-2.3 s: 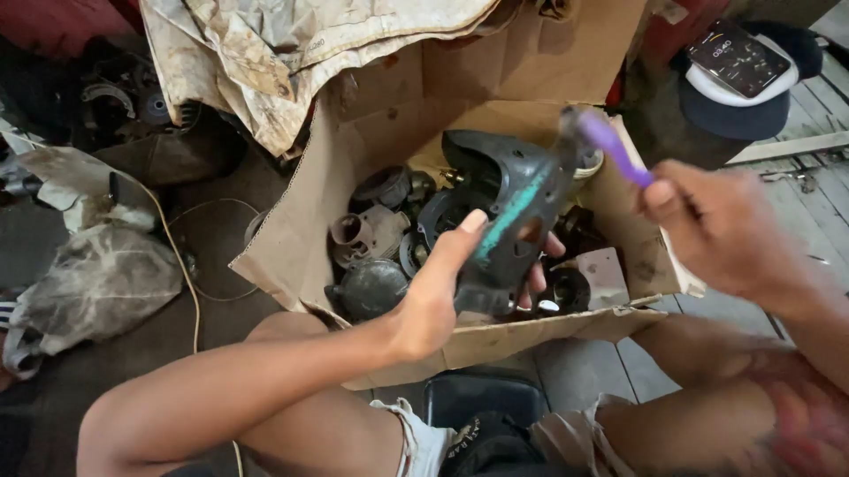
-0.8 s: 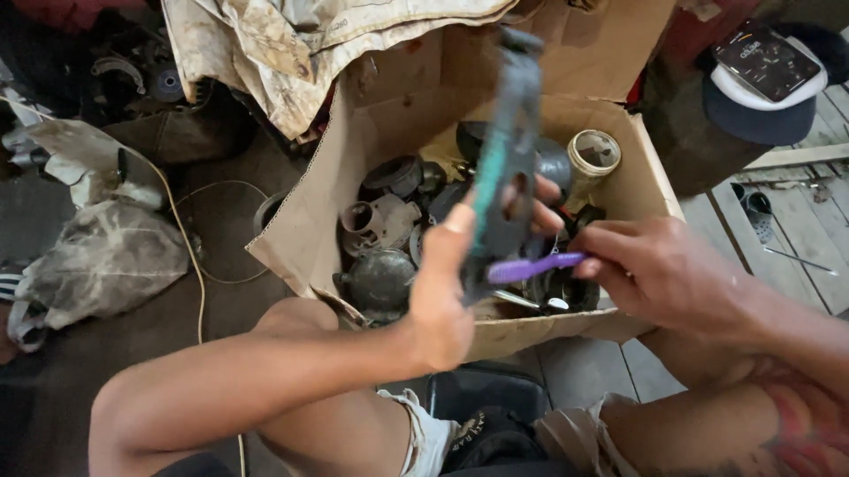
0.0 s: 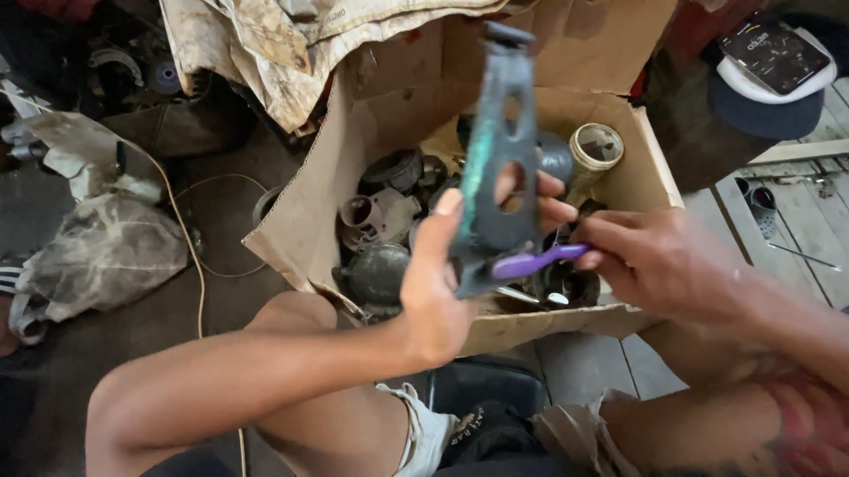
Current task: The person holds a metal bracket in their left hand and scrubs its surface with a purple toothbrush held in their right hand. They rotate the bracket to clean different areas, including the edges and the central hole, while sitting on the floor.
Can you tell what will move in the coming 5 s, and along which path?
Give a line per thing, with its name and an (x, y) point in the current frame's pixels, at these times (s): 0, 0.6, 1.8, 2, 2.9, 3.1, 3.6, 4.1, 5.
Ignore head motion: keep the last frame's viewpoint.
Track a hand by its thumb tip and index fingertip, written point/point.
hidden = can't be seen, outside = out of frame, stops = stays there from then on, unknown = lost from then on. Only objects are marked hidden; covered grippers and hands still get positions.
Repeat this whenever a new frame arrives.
dark metal bracket with teal stripe: (501, 170) (517, 190) (537, 223) (521, 211) (571, 193) (568, 195) (545, 197) (519, 192) (525, 197)
purple toothbrush: (541, 260) (544, 267) (591, 278) (600, 224) (763, 153) (733, 160) (749, 121) (590, 209) (600, 191)
left hand: (454, 199)/(531, 166) (467, 188)/(546, 194) (469, 202)/(538, 212) (460, 190)/(547, 204) (542, 266)/(518, 127) (544, 270)/(517, 131) (480, 219)/(542, 172) (447, 185)/(533, 208) (461, 191)/(546, 203)
right hand: (584, 258)/(593, 256) (594, 250)/(611, 249) (641, 244)/(645, 242) (643, 229)/(654, 229) (761, 163)/(718, 195) (722, 175)/(696, 211) (745, 145)/(707, 184) (633, 219)/(642, 235) (639, 217)/(644, 234)

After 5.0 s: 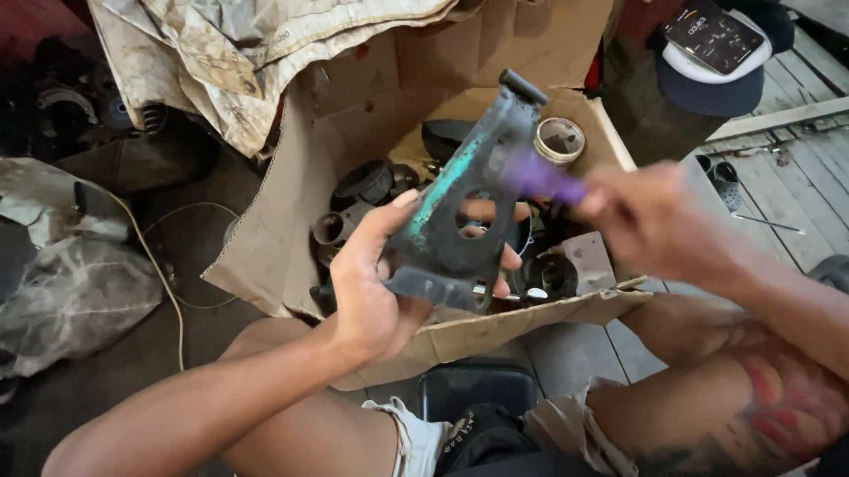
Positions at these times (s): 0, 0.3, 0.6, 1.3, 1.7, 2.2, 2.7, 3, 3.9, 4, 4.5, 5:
purple toothbrush: (550, 183) (546, 176) (543, 175) (527, 209) (561, 136) (539, 194) (532, 216) (523, 220) (522, 192) (535, 153) (559, 135) (580, 104)
left hand: (405, 196)/(491, 200) (399, 193)/(493, 177) (404, 193)/(499, 192) (394, 198)/(482, 211) (396, 193)/(491, 173) (400, 193)/(489, 189) (417, 197)/(498, 207) (419, 197)/(490, 184) (433, 213)/(482, 176) (431, 207)/(484, 177) (419, 203)/(495, 180) (405, 189)/(483, 176)
right hand: (590, 205)/(596, 221) (583, 201)/(594, 217) (580, 192)/(594, 217) (568, 214)/(579, 226) (600, 159)/(606, 177) (584, 206)/(595, 219) (595, 225)/(595, 235) (567, 228)/(589, 232) (569, 216)/(582, 236) (581, 177)/(594, 198) (591, 166)/(597, 167) (628, 139)/(634, 148)

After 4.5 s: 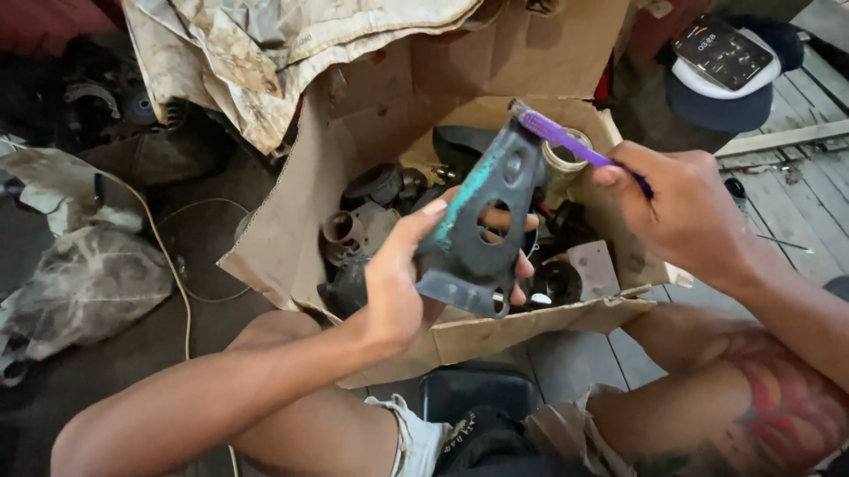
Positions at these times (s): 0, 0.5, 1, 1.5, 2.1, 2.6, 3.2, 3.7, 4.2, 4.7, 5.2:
dark metal bracket with teal stripe: (486, 215) (472, 202) (488, 216) (495, 197) (428, 162) (435, 163) (491, 194) (492, 207) (491, 212) (420, 164) (489, 204)
purple toothbrush: (573, 144) (595, 115) (559, 154) (505, 262) (527, 224) (523, 237) (528, 229) (549, 196) (571, 136) (562, 166) (609, 109)
left hand: (437, 206)/(510, 186) (422, 192)/(498, 182) (443, 202)/(507, 181) (444, 198)/(498, 168) (380, 182)/(433, 130) (396, 180)/(435, 135) (446, 193)/(497, 168) (456, 205)/(508, 192) (459, 206)/(513, 201) (332, 185)/(460, 124) (435, 187)/(520, 187)
right hand: (605, 176)/(611, 177) (642, 150)/(648, 159) (610, 198)/(605, 202) (573, 269)/(568, 263) (579, 235)/(582, 238) (574, 240)/(580, 246) (579, 223)/(587, 231) (591, 220)/(595, 236) (610, 167)/(604, 191) (615, 187)/(622, 188) (638, 145)/(626, 178)

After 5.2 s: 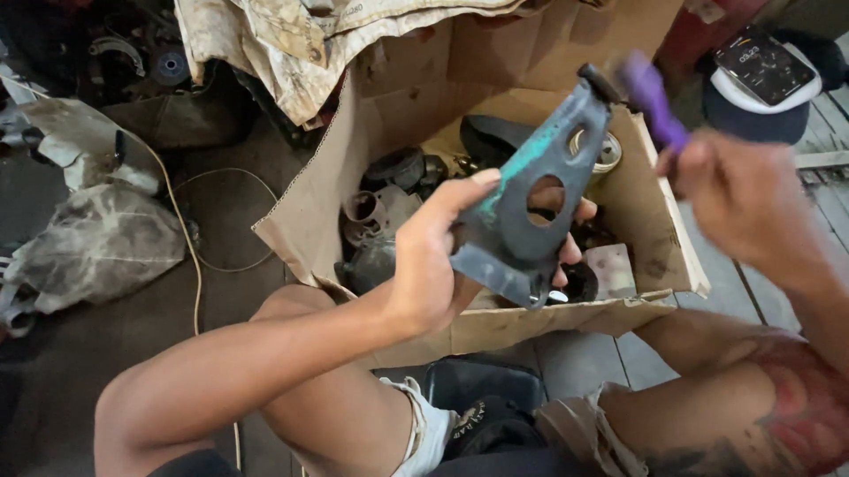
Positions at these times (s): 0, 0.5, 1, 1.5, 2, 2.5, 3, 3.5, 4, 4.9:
dark metal bracket with teal stripe: (537, 193) (530, 202) (529, 207) (528, 215) (524, 217) (543, 216) (537, 217) (554, 230) (531, 219) (525, 199)
purple toothbrush: (657, 106) (727, 142) (637, 124) (606, 170) (629, 142) (627, 121) (624, 158) (611, 146) (592, 152) (605, 146)
left hand: (483, 172)/(571, 178) (482, 186)/(561, 178) (481, 184)/(570, 195) (481, 192)/(567, 219) (478, 197)/(557, 200) (489, 190)/(581, 195) (486, 193)/(576, 204) (507, 211)/(593, 213) (486, 197)/(573, 196) (477, 181)/(569, 196)
right hand: (685, 146)/(665, 180) (732, 166)/(698, 185) (677, 158)/(661, 177) (658, 199)/(643, 206) (676, 180)/(662, 206) (691, 165)/(675, 179) (681, 190)/(660, 210) (667, 178)/(658, 198) (654, 187)/(655, 206) (657, 183)/(661, 210)

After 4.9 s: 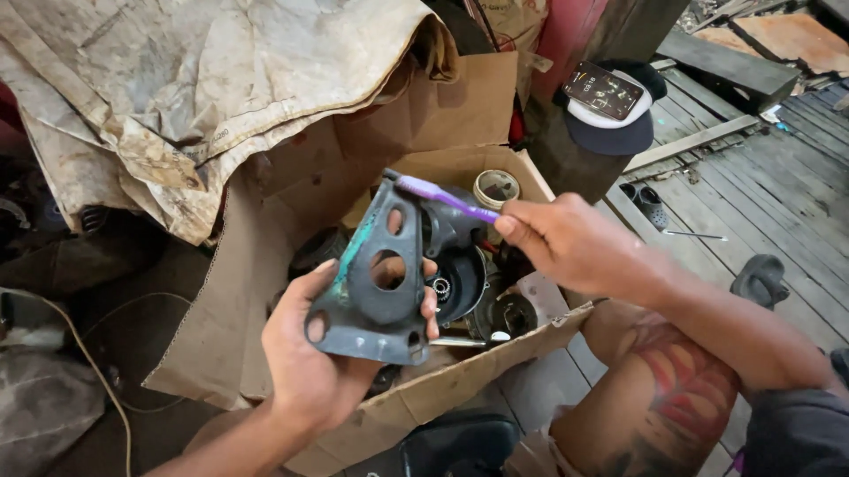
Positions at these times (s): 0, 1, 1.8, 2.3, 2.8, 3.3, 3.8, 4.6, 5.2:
purple toothbrush: (454, 201) (458, 234) (460, 205) (454, 286) (466, 246) (470, 199) (465, 240) (463, 263) (467, 208)
left hand: (331, 266)/(419, 257) (325, 264)/(407, 239) (334, 267)/(422, 249) (333, 272)/(415, 252) (328, 270)/(417, 260) (335, 271)/(418, 247) (340, 271)/(418, 255) (337, 275)/(421, 260) (336, 280)/(416, 238)
right hand: (502, 223)/(516, 243) (511, 244)/(525, 254) (513, 218)/(522, 228) (511, 283)/(514, 287) (519, 251)/(538, 261) (527, 214)/(531, 219) (522, 243)/(524, 248) (528, 264)/(524, 265) (530, 236)/(514, 239)

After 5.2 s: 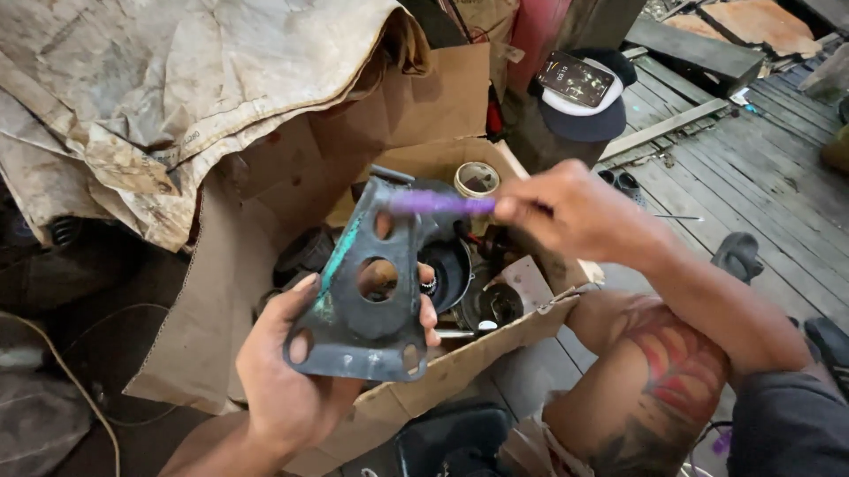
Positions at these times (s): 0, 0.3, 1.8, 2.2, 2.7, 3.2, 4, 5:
dark metal bracket with teal stripe: (371, 280) (372, 283) (408, 299) (399, 295) (366, 277) (373, 271) (369, 260) (380, 265)
purple toothbrush: (446, 204) (443, 193) (441, 195) (450, 191) (447, 214) (430, 240) (435, 207) (414, 283)
left hand: (313, 282)/(394, 236) (316, 283)/(408, 258) (364, 288)/(457, 291) (351, 283)/(443, 282) (308, 269)/(417, 268) (325, 270)/(411, 265) (356, 280)/(406, 257) (336, 265)/(406, 261)
right hand: (510, 229)/(494, 233) (514, 213)/(503, 221) (499, 214)/(505, 225) (512, 210)/(507, 210) (499, 227)/(491, 223) (489, 254)/(503, 269) (485, 218)/(494, 235) (463, 282)/(489, 291)

